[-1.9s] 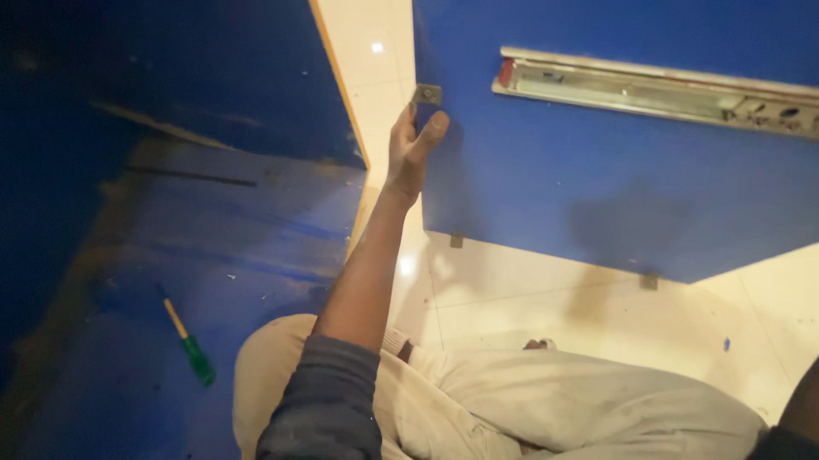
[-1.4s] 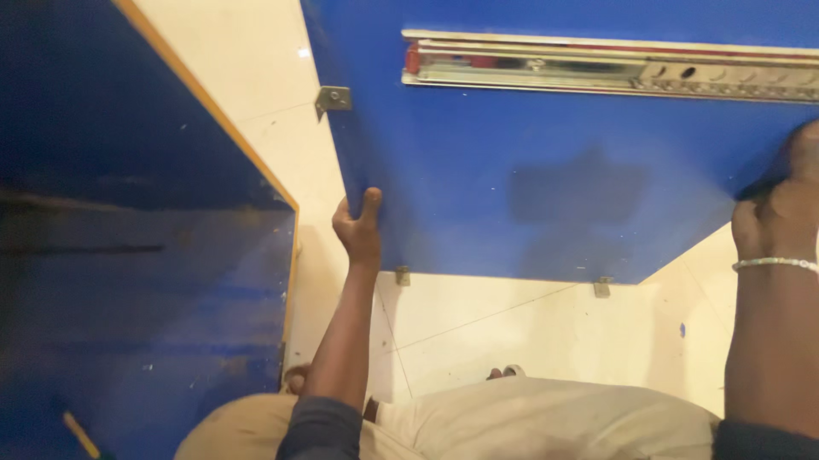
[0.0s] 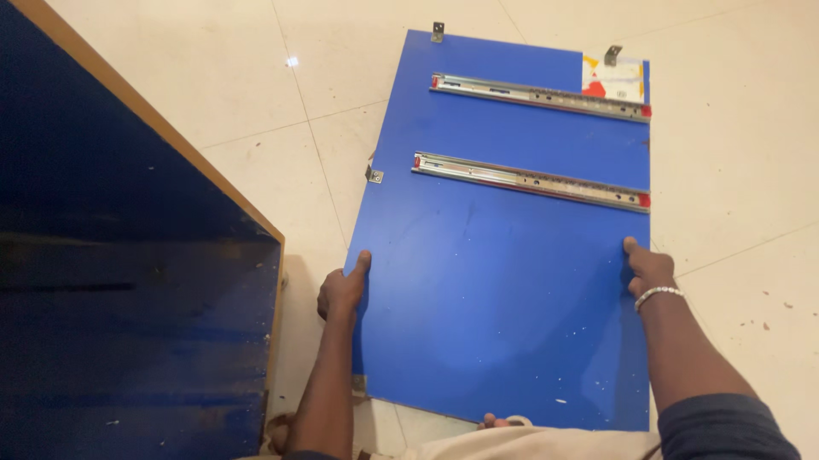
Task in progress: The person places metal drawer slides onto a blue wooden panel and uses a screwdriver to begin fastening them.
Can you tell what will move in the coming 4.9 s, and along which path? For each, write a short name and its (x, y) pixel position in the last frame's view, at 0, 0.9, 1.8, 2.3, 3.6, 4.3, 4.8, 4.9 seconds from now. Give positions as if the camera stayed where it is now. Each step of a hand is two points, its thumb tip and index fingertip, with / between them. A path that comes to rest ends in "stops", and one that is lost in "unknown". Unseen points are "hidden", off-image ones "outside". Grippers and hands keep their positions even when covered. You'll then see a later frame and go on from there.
blue wooden panel: (512, 230) (487, 249) (519, 226) (507, 184) (460, 242) (423, 332) (448, 368) (445, 366)
metal drawer slide: (531, 183) (517, 185) (552, 174) (529, 147) (500, 199) (506, 252) (517, 289) (515, 298)
left hand: (368, 252)/(353, 277) (357, 256)/(346, 252) (377, 295)/(363, 298) (485, 337)/(466, 293) (312, 344)/(324, 335) (351, 378)/(307, 350) (350, 381)/(311, 361) (351, 382)/(311, 359)
right hand: (625, 236)/(634, 252) (646, 403)/(662, 399) (620, 397)/(644, 415) (546, 415)/(528, 390) (510, 287)/(543, 274) (520, 331)/(536, 327) (530, 386)/(551, 339) (538, 410)/(553, 351)

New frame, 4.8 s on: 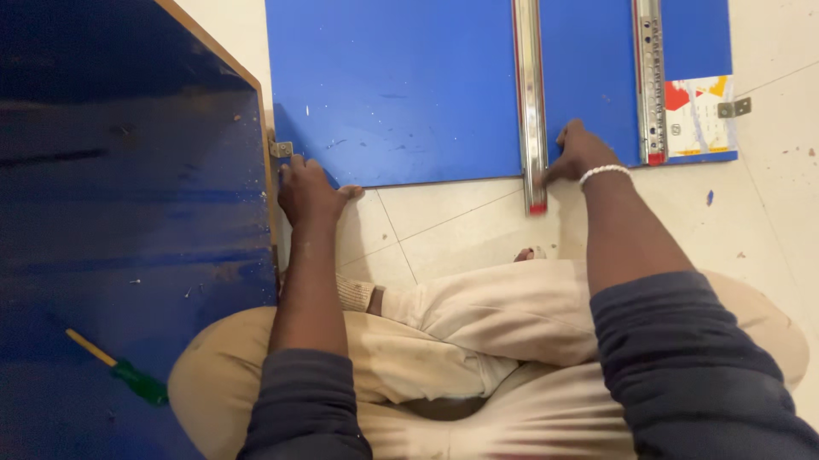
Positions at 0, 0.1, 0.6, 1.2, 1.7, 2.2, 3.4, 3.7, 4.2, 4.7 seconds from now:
blue wooden panel: (493, 70) (486, 73) (488, 61) (485, 31) outside stops
metal drawer slide: (530, 89) (526, 101) (528, 96) (529, 85) (543, 92) hidden (720, 68) (720, 68) (599, 12) (576, 12)
green-handled screwdriver: (116, 367) (116, 367) (116, 367) (116, 367) (116, 367) (42, 350) outside (647, 132) (632, 162) (624, 180)
left hand: (360, 191)/(316, 175) (360, 193)/(316, 174) (442, 186)/(427, 160) (441, 158)/(428, 136) (339, 184)/(325, 177) (79, 314)/(48, 338) (661, 59)/(638, 37) (527, 120)/(523, 105) (491, 157)/(490, 138) (481, 125)/(482, 115)
right hand: (538, 187)/(562, 141) (545, 207)/(563, 153) (522, 192)/(552, 153) (533, 199)/(545, 191) (509, 183)/(524, 176) (426, 162)/(430, 151) outside (635, 141)/(632, 112) (541, 152)/(565, 139) (565, 170)/(583, 145)

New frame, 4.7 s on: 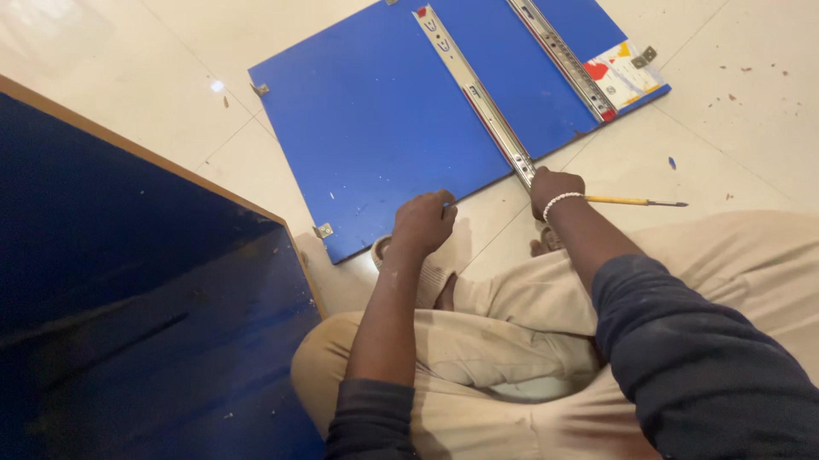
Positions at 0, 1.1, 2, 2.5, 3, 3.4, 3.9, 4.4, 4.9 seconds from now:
metal drawer slide: (484, 107) (514, 160) (497, 131) (504, 129) (504, 127) stops
green-handled screwdriver: (595, 199) (611, 147) (624, 160) (600, 184) (637, 222) (635, 220) (634, 220) (638, 223) (604, 135)
left hand: (449, 208)/(449, 199) (512, 127)/(510, 123) (553, 232)/(559, 164) (538, 194)/(521, 154) (514, 175)/(515, 152) (521, 180)/(519, 152) (523, 177)/(522, 154) (529, 183)/(525, 162) (531, 172)/(528, 154)
right hand: (542, 210)/(548, 184) (592, 158)/(618, 157) (591, 158)/(608, 157) (577, 187)/(583, 182) (569, 226)/(542, 193) (570, 223)/(538, 187) (565, 225)/(543, 194) (559, 227)/(546, 205) (569, 124)/(580, 118)

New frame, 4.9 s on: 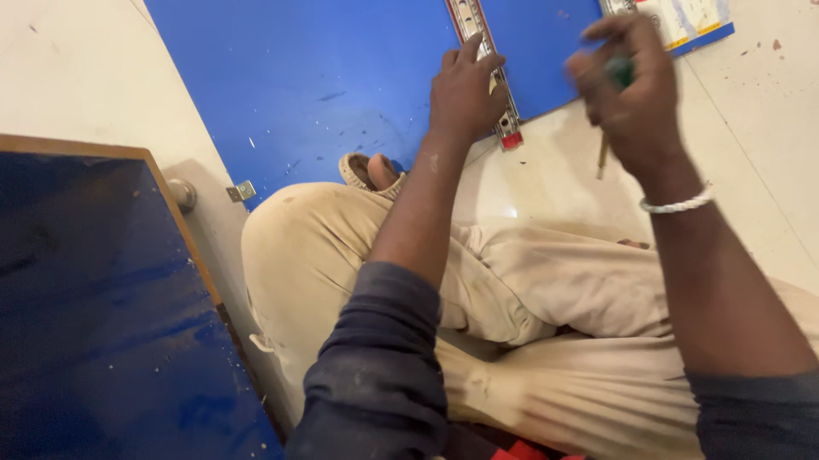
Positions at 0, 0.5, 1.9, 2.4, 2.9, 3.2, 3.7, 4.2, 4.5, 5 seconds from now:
metal drawer slide: (471, 28) (486, 17) stops
green-handled screwdriver: (616, 83) (581, 88) (564, 96) (560, 91) (581, 83) (579, 77) (580, 75) (577, 77) (580, 75) (561, 83)
left hand: (501, 90)/(502, 60) (555, 117)/(554, 98) (541, 117)/(534, 104) (589, 3)/(566, 39) (644, 46)/(634, 7) (646, 53)/(630, 5) (643, 33)/(617, 29) (636, 36)/outside (653, 47)/(626, 48) outside/(598, 7)
right hand: (575, 68)/(592, 53) (650, 6)/(613, 48) (609, 33)/(587, 74) (577, 43)/(567, 89) (590, 38)/(578, 37) (600, 36)/(584, 58) (595, 41)/(574, 42) (601, 32)/(584, 39) (605, 35)/(583, 66) (608, 18)/(585, 48)

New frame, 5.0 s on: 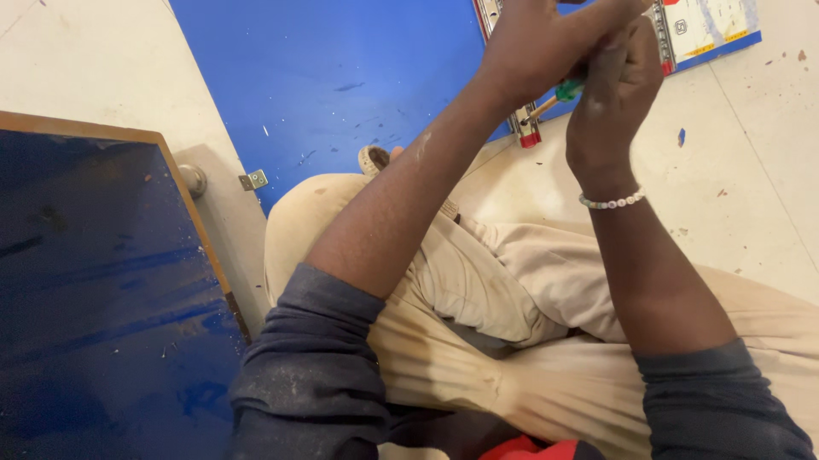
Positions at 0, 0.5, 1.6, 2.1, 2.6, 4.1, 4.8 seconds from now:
green-handled screwdriver: (566, 93) (577, 89) (569, 90) (567, 89) (573, 87) (574, 90) (580, 84)
left hand: (629, 2)/(610, 16) (643, 28)/(630, 60) (637, 62)/(621, 67) (637, 50)/(619, 14) (636, 62)/(630, 34) (653, 48)/(639, 41) (645, 64)/(627, 35)
right hand: (619, 30)/(594, 59) (619, 32)/(587, 63) (588, 65)/(574, 87) (586, 54)/(586, 61) (586, 49)/(581, 74) (604, 51)/(583, 78) (617, 43)/(592, 56)

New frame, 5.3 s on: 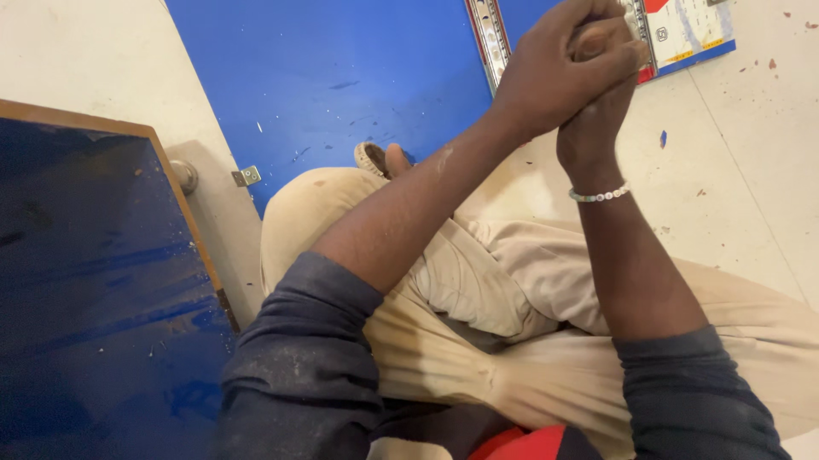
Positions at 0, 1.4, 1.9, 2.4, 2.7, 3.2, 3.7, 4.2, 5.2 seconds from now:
left hand: (641, 55)/(617, 24) (631, 58)/(609, 36) (621, 56)/(605, 61) (641, 56)/(629, 9) (630, 56)/(613, 42) (626, 60)/(625, 34) (621, 64)/(610, 67) (625, 61)/(630, 39) (603, 47)/(593, 40)
right hand: (598, 48)/(580, 64) (583, 42)/(577, 82) (583, 41)/(585, 84) (593, 48)/(583, 55) (594, 58)/(580, 70) (586, 67)/(574, 65) (569, 71)/(566, 80) (591, 65)/(565, 67) (561, 55)/(552, 73)

